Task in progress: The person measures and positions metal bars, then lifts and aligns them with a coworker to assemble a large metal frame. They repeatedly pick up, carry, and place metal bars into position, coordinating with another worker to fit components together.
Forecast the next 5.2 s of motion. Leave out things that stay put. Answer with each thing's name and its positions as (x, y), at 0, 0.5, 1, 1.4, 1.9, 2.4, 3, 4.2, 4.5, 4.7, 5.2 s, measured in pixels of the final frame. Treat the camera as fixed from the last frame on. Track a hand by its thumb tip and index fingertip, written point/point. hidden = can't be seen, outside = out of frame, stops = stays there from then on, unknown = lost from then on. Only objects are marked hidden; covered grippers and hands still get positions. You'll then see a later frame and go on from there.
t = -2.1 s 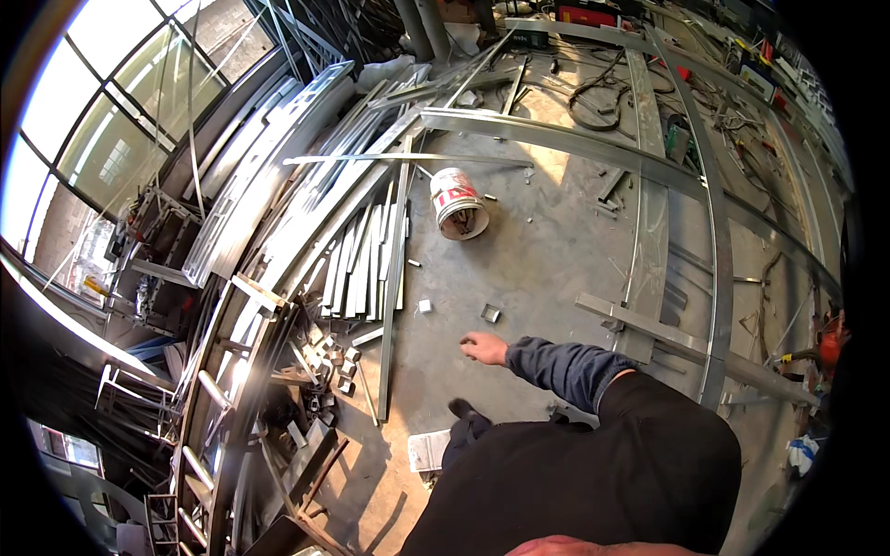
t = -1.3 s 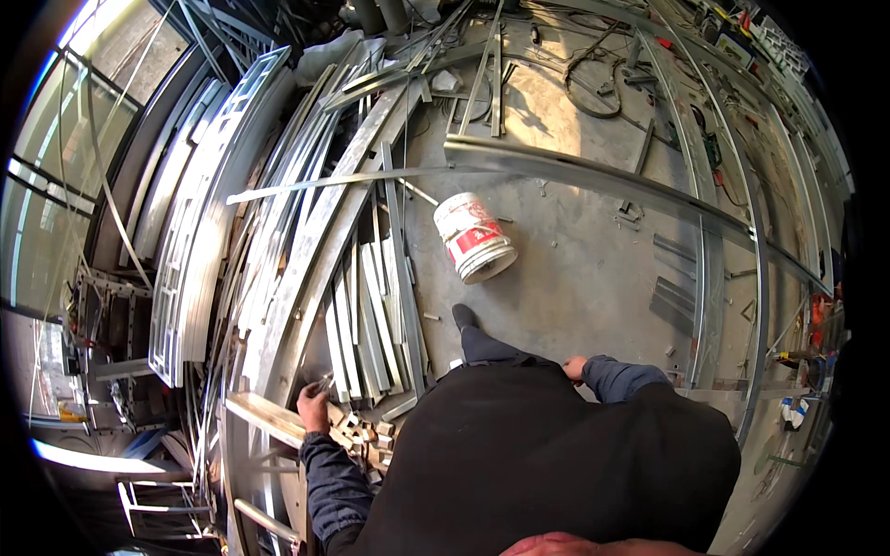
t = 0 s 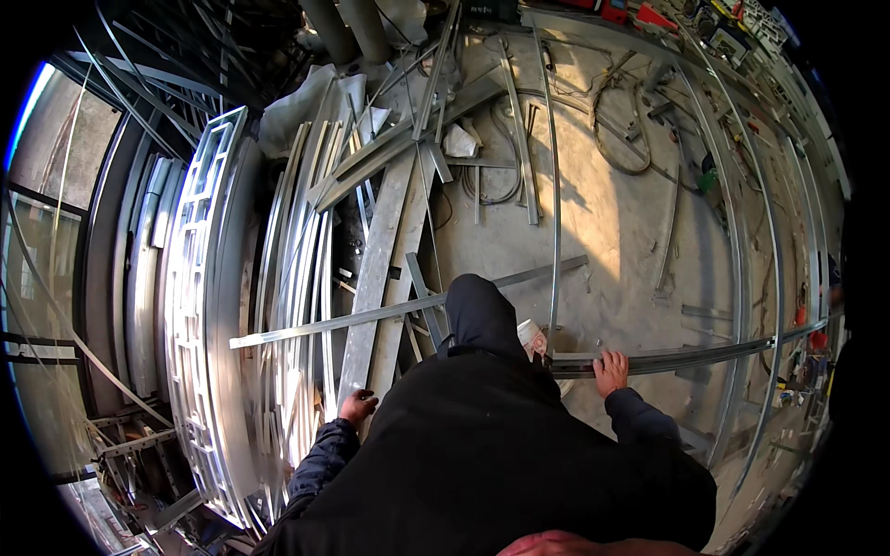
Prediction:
bundle of slim square metal tubes: (438, 69) (438, 69) (438, 69) (438, 69) (438, 69) (447, 104) (448, 104) (446, 87) (430, 81) (432, 76) (451, 126)
left hand: (377, 401)/(373, 393) (379, 302)/(377, 296) (372, 251)/(368, 247) (408, 265)/(406, 267) (426, 240)/(425, 246) (455, 233)/(457, 240) (447, 221)/(449, 228) (398, 150)/(397, 154) (421, 98)/(427, 108) (426, 119)/(426, 121) (417, 164)/(411, 171)
right hand: (596, 363)/(604, 352) (550, 231)/(552, 223) (502, 99)/(506, 99) (502, 131)/(509, 139) (452, 147)/(471, 142) (423, 142)/(451, 132) (424, 133)/(451, 123) (420, 119)/(428, 120) (410, 136)/(416, 137) (418, 146)/(421, 153) (446, 86)/(416, 80)

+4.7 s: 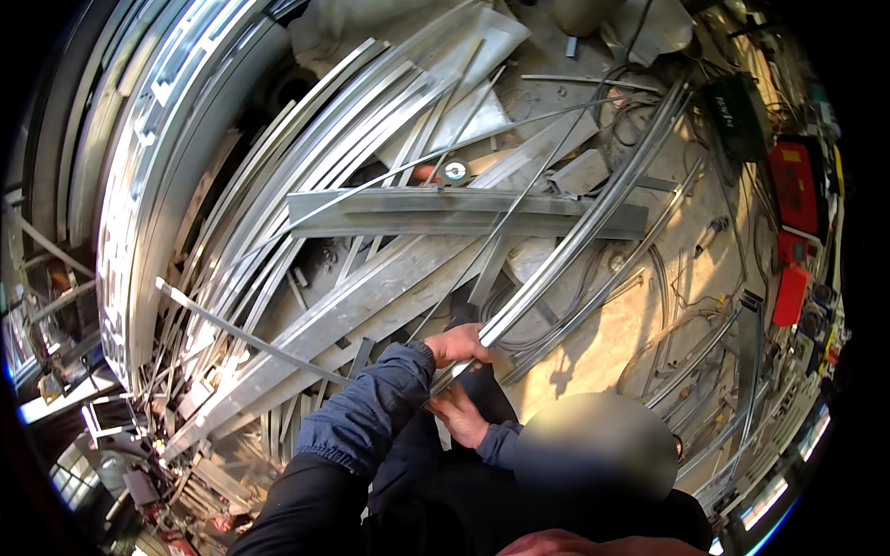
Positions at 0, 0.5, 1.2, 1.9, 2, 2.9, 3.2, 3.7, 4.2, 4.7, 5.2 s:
bundle of slim square metal tubes: (591, 229) (484, 362) (362, 506) (355, 519) (353, 525) (212, 526) (232, 517) (250, 485) (268, 462) (254, 453) (268, 436)
left hand: (490, 359)/(491, 347) (387, 505)/(380, 488) (330, 545)/(323, 530) (319, 541)/(313, 535) (315, 543)/(310, 538) (337, 436)/(329, 411) (293, 445)/(292, 440) (259, 467)/(263, 468) (288, 424)/(291, 425) (268, 420)/(273, 421) (277, 417)/(279, 418)
right hand: (438, 399)/(441, 378) (581, 291)/(561, 245) (523, 360)/(490, 351) (511, 366)/(498, 351) (510, 372)/(502, 356) (265, 494)/(256, 467) (295, 476)/(258, 439) (447, 425)/(435, 402) (483, 457)/(493, 438) (439, 438)/(444, 422) (463, 450)/(468, 428)

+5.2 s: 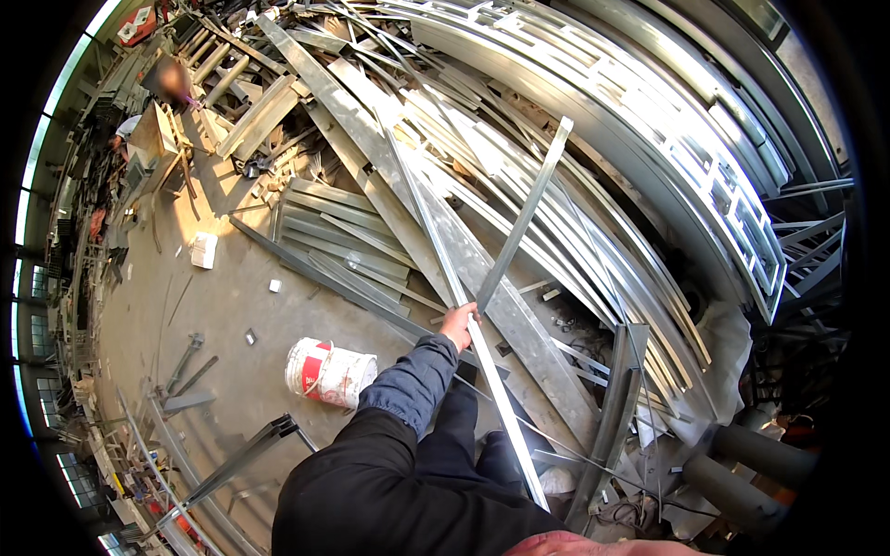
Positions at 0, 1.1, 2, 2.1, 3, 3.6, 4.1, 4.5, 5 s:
long thin metal rod: (573, 453) (573, 453) (573, 453) (600, 466) (591, 442) (586, 449) (595, 453) (618, 438) (612, 367)
left hand: (474, 303)/(473, 306) (411, 410)/(405, 405) (493, 438)/(493, 428) (489, 437)/(489, 428) (514, 420)/(525, 400) (551, 441)/(550, 437) (568, 458)/(575, 451) (583, 440)/(584, 435) (534, 256)/(537, 249)
right hand: (547, 531)/(557, 525) (500, 381)/(499, 373) (557, 455)/(551, 456) (555, 446)/(548, 449) (612, 478)/(611, 477) (657, 502)/(655, 503) (653, 508)/(652, 507) (662, 491)/(659, 493) (677, 437)/(671, 436)

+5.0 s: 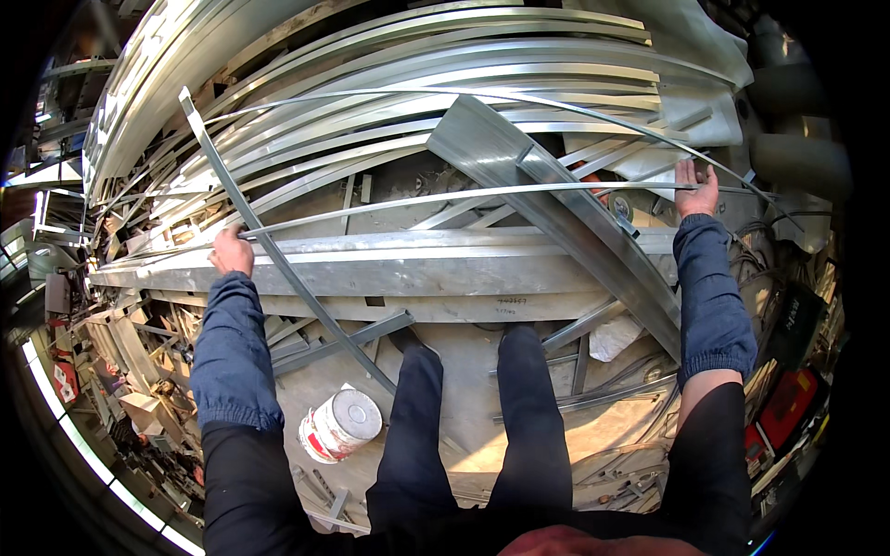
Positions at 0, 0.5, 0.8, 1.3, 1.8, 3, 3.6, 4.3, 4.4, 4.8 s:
long thin metal rod: (487, 192) (376, 137) (323, 138) (325, 147) (381, 147) (615, 249) (629, 335) (255, 432) (228, 442) (119, 483)
long thin metal rod: (508, 96) (508, 96) (508, 96) (466, 119) (529, 181) (608, 340) (622, 363) (520, 230) (530, 248) (402, 298)
left hand: (246, 234)/(243, 223) (349, 250)/(324, 231) (427, 357)/(418, 340) (412, 224)/(413, 222) (339, 128)/(364, 133) (403, 241)/(438, 248) (521, 307)/(550, 314) (604, 333)/(629, 339) (580, 350)/(603, 360) (243, 458)/(271, 472)
right hand: (706, 167)/(698, 171) (584, 140)/(588, 132) (597, 143)/(603, 135) (665, 198)/(678, 204) (739, 292)/(741, 294) (709, 380)/(715, 378) (733, 434)/(731, 432) (780, 463)/(780, 461) (782, 455)/(781, 455) (723, 448)/(736, 426)

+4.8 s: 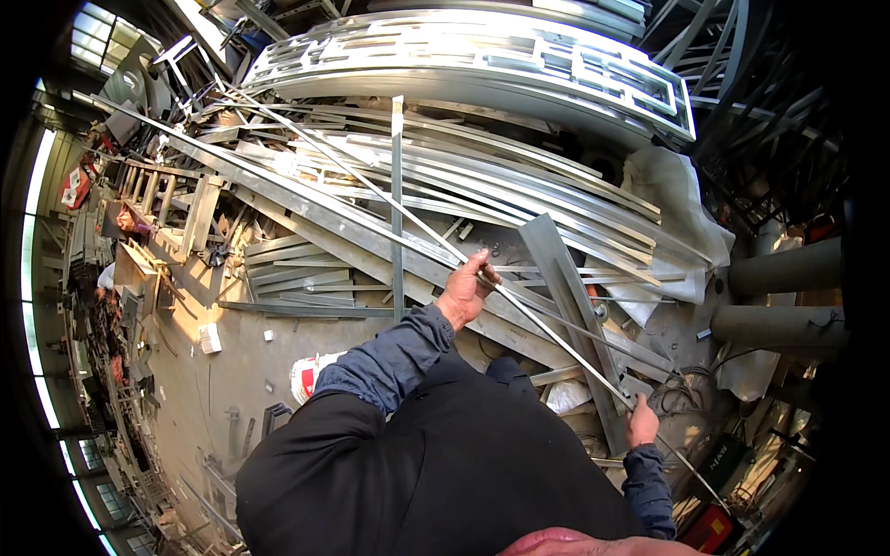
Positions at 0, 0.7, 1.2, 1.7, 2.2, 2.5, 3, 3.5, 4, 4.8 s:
long thin metal rod: (375, 227) (241, 231) (256, 266) (281, 238) (316, 229) (320, 224) (293, 207) (294, 205) (309, 201) (377, 205)
long thin metal rod: (487, 278) (269, 230) (268, 265) (289, 236) (321, 225) (321, 221) (293, 205) (295, 201) (308, 198) (379, 192)
left hand: (480, 251)/(482, 262) (274, 227)/(291, 254) (231, 235)/(246, 252) (219, 199)/(228, 200) (331, 225)/(344, 228) (332, 224)/(339, 226) (289, 194)/(295, 196) (323, 213)/(329, 215) (306, 197)/(313, 196) (406, 292)/(400, 288)
right hand: (630, 410)/(639, 399) (496, 342)/(501, 313) (475, 358)/(478, 340) (477, 340)/(481, 329) (463, 328)/(467, 313) (542, 401)/(551, 390) (465, 332)/(468, 331) (379, 265)/(387, 262) (366, 248)/(372, 241) (423, 249)/(424, 237)

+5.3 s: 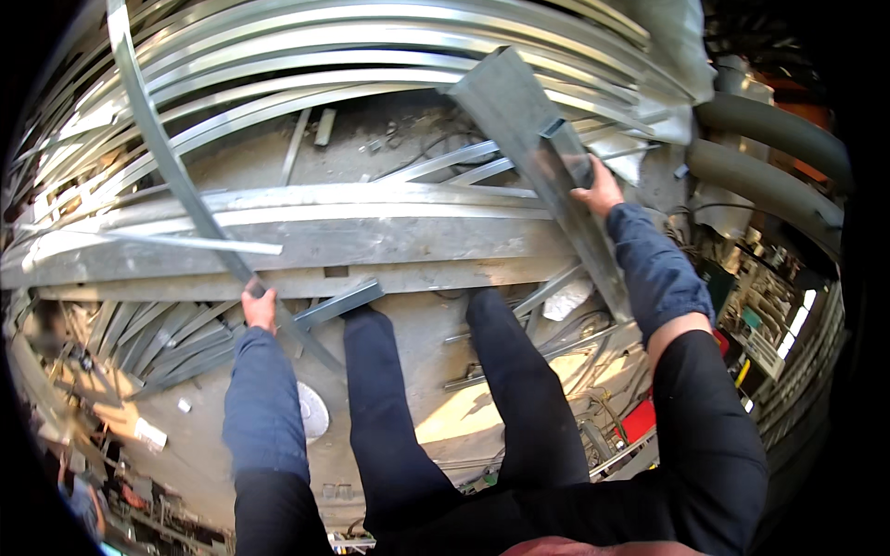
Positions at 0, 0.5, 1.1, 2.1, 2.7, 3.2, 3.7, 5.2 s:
long flat metal bar: (209, 227) (290, 219) (337, 210) (245, 551) hidden hidden hidden hidden
wide rectangular steel tube with a smaller tube: (556, 174) (563, 182) (564, 196) (588, 287) (703, 388) (733, 456) (690, 488) hidden
left hand: (273, 288)/(257, 280) (336, 278)/(324, 276) (380, 337)/(359, 315) (353, 484)/(342, 479) outside outside outside outside
right hand: (574, 191)/(593, 153) (576, 181)/(573, 157) (576, 192)/(562, 158) (617, 314)/(622, 260) (689, 427)/(724, 392) (687, 491)/(730, 454) (645, 514)/(665, 499) outside

